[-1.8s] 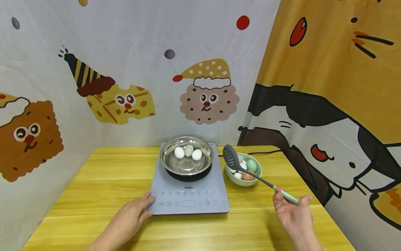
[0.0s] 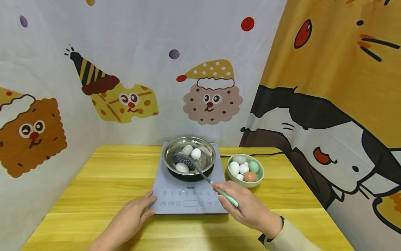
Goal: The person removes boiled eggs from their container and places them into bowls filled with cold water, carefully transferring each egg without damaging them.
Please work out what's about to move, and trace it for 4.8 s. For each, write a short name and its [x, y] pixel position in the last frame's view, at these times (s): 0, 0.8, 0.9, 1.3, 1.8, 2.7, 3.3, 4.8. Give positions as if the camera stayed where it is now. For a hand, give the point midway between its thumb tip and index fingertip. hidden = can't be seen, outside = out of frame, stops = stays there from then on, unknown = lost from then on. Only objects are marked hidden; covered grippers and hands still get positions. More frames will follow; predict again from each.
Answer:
gray slotted spoon with mint handle: [204, 177] [203, 177] [203, 177] [210, 166] [216, 164] [239, 164] [249, 166] [288, 167]
white egg: [182, 167] [182, 167] [182, 167] [178, 164] [185, 158] [208, 156] [225, 156] [256, 156]
right hand: [216, 192] [215, 193] [217, 191] [230, 171] [244, 164] [265, 162] [277, 164] [310, 170]

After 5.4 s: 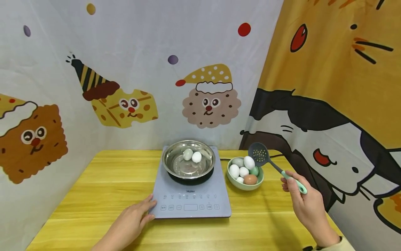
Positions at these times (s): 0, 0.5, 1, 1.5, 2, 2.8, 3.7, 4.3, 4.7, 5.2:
gray slotted spoon with mint handle: [276, 167] [277, 164] [275, 162] [220, 152] [200, 155] [204, 171] [212, 168] [227, 162] [231, 162] [242, 164]
pale gray-green egg: [188, 154] [188, 154] [188, 154] [188, 154] [188, 154] [180, 171] [180, 168] [194, 158] [198, 158] [209, 158]
right hand: [289, 176] [290, 176] [289, 176] [234, 162] [205, 164] [217, 178] [235, 165] [251, 159] [257, 159] [266, 160]

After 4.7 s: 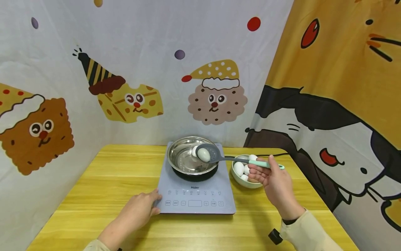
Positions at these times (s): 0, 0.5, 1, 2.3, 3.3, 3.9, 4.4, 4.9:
gray slotted spoon with mint handle: [237, 160] [248, 161] [249, 162] [303, 177] [303, 170] [229, 150] [216, 153] [209, 158]
pale gray-green egg: [204, 155] [214, 155] [215, 155] [268, 167] [263, 169] stops
white egg: [195, 151] [195, 151] [195, 151] [195, 151] [195, 151] [195, 151] [195, 151] [189, 159]
right hand: [264, 157] [273, 159] [274, 160] [327, 179] [323, 178] [242, 161] [223, 162] [220, 166]

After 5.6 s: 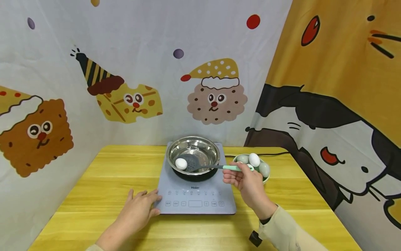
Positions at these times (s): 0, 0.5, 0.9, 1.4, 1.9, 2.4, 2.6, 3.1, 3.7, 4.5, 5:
gray slotted spoon with mint handle: [216, 167] [223, 164] [234, 162] [234, 164] [238, 163] [250, 168] [254, 169] [290, 179] [302, 174] [292, 172] [300, 156]
white egg: [181, 164] [188, 163] [202, 158] [200, 159] [203, 159] [213, 159] [217, 161] [245, 166] [262, 168] [247, 161] [247, 161]
right hand: [235, 163] [249, 161] [260, 161] [258, 165] [261, 164] [273, 168] [280, 171] [318, 178] [327, 166] [315, 162] [325, 155]

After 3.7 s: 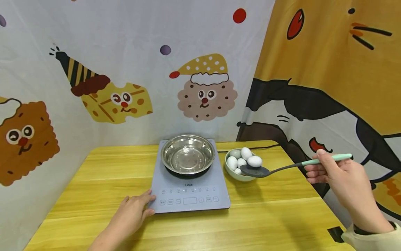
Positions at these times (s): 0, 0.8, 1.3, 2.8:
gray slotted spoon with mint handle: [292, 166] [283, 164] [290, 148] [281, 174]
white egg: [254, 162] [239, 156] stops
right hand: [315, 157] [304, 153] [313, 146] [299, 186]

